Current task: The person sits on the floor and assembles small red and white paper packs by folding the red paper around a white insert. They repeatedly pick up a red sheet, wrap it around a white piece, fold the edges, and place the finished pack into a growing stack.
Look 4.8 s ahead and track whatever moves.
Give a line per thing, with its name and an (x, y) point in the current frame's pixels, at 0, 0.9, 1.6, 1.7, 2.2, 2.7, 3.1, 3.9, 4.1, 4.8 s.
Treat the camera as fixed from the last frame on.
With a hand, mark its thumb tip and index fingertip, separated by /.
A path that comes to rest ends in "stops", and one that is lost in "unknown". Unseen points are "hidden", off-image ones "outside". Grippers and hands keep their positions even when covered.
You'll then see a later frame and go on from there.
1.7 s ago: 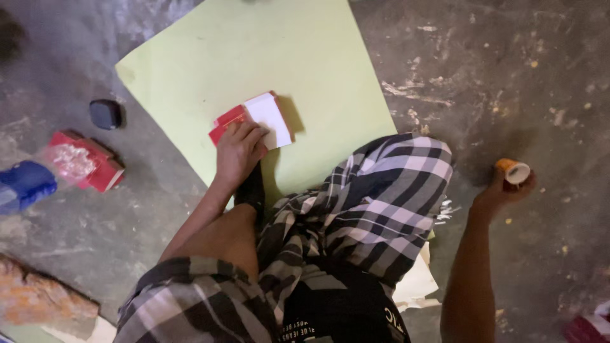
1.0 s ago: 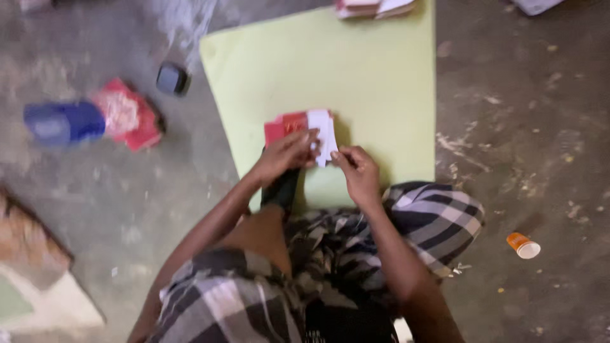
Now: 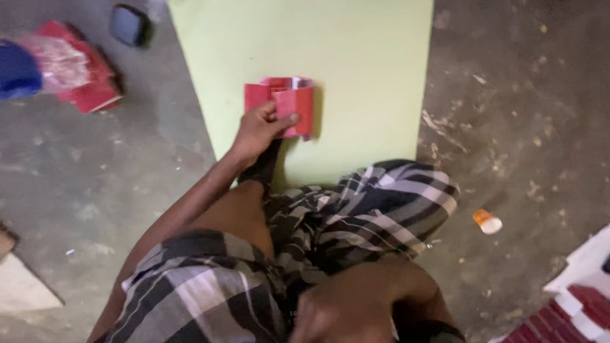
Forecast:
left hand: (297, 116)/(296, 116) (288, 115)/(292, 110) (286, 113)/(290, 103) (286, 115)/(290, 104) (287, 117)/(293, 105) (288, 116)/(293, 107) (292, 120)/(294, 115) (294, 120)/(298, 114) stops
right hand: (350, 236)/(315, 235) (310, 117)/(320, 102) (318, 115)/(339, 91) (329, 113)/(331, 99) (310, 116)/(316, 100) (308, 115)/(316, 102) (312, 117)/(331, 94) (311, 114)/(353, 84) stops

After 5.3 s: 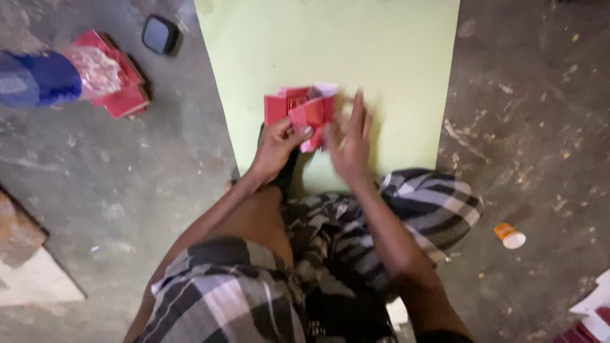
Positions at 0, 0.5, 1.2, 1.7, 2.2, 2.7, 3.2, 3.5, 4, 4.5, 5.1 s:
left hand: (310, 128)/(315, 122) (312, 126)/(316, 120) (304, 126)/(304, 124) (308, 127)/(307, 129) (309, 129)/(310, 129) (308, 129)/(310, 128) (311, 128)/(307, 133) (311, 128)/(310, 131) (314, 126)/(311, 128) (311, 124)/(314, 118) (302, 123)/(303, 124)
right hand: (327, 122)/(372, 91) (335, 119)/(354, 98) (338, 146)/(338, 138) (322, 126)/(337, 110) (318, 133)/(331, 117) (327, 121)/(331, 112) (323, 125)/(334, 112) (322, 127)/(332, 114) (329, 117)/(338, 109) (335, 117)/(343, 105) (352, 140)/(347, 135)

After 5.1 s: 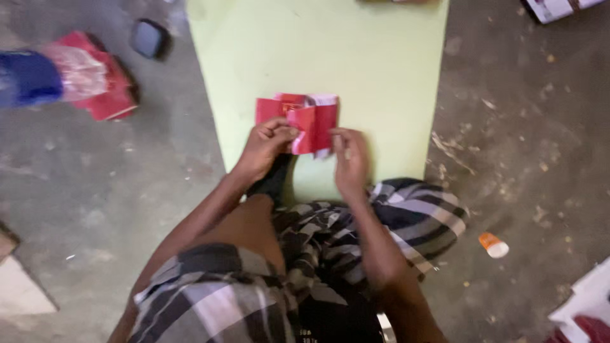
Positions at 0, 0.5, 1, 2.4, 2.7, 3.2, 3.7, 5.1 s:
left hand: (293, 131)/(294, 131) (297, 130)/(300, 128) (301, 130)/(302, 129) (298, 132)/(302, 132) (298, 131)/(302, 131) (299, 132)/(302, 132) (299, 130)/(302, 131) (305, 140)/(313, 109)
right hand: (343, 150)/(337, 144) (309, 135)/(347, 101) (315, 130)/(363, 102) (309, 135)/(358, 100) (313, 130)/(363, 98) (311, 137)/(360, 102) (314, 129)/(362, 98) (319, 148)/(323, 132)

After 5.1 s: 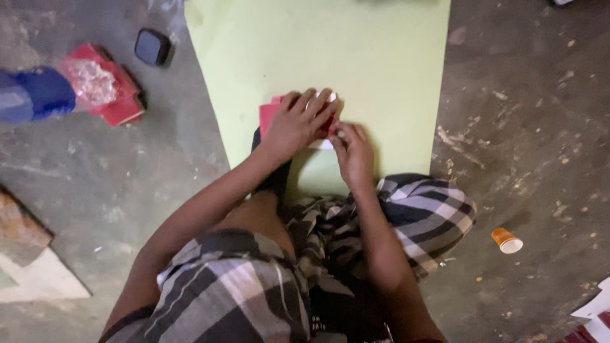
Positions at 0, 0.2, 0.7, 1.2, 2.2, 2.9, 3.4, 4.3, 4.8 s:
stack of red and white paper pack blanks: (301, 120) (309, 123) stops
left hand: (316, 131)/(323, 100) (303, 109)/(300, 109) (306, 134)/(313, 132) (298, 132)/(304, 125) (300, 137)/(304, 133) (301, 134)/(307, 130) (300, 134)/(307, 128) (301, 133)/(304, 134) (301, 131)/(307, 130)
right hand: (329, 138)/(334, 123) (337, 133)/(340, 116) (306, 149)/(307, 141) (329, 203)/(330, 193) (307, 142)/(348, 104) (320, 123)/(360, 95) (319, 123)/(368, 98) (306, 143)/(353, 101) (316, 123)/(368, 94)

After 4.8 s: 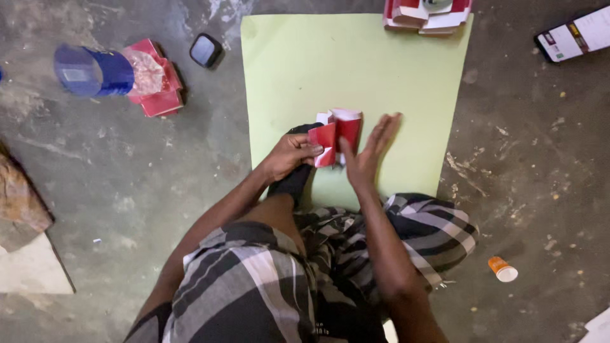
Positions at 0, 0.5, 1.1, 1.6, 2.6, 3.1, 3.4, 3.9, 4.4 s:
left hand: (324, 144)/(329, 144) (322, 145)/(328, 143) (323, 141)/(325, 118) (333, 136)/(327, 108) (332, 142)/(337, 146) (314, 143)/(318, 142) (317, 144)/(321, 143) (317, 145)/(318, 147) (318, 144)/(317, 148)
right hand: (336, 139)/(387, 116) (326, 155)/(377, 119) (360, 146)/(377, 132) (347, 147)/(359, 134) (329, 167)/(330, 159) (335, 214)/(344, 198) (353, 140)/(361, 123) (330, 146)/(373, 115) (330, 143)/(379, 115)

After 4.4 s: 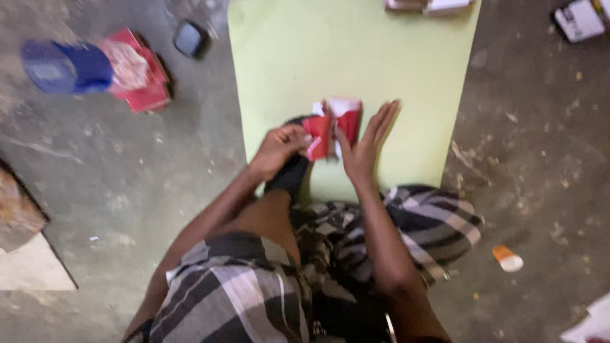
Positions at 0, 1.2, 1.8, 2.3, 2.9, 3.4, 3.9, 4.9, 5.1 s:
stack of red and white paper pack blanks: (333, 127) (337, 127) (335, 127) (339, 127) (333, 125) (333, 126) (335, 127) (315, 130) (313, 129)
left hand: (314, 136)/(313, 141) (313, 139)/(317, 138) (315, 136)/(318, 136) (314, 135)/(320, 134) (341, 157)/(362, 101) (332, 152)/(357, 98) (339, 159)/(344, 87) (319, 123)/(310, 115) (325, 124)/(311, 105)
right hand: (327, 134)/(378, 104) (334, 133)/(388, 107) (326, 139)/(382, 107) (334, 134)/(392, 106) (345, 149)/(348, 144) (337, 163)/(336, 152) (339, 144)/(352, 131) (358, 138)/(327, 147) (354, 135)/(327, 144)

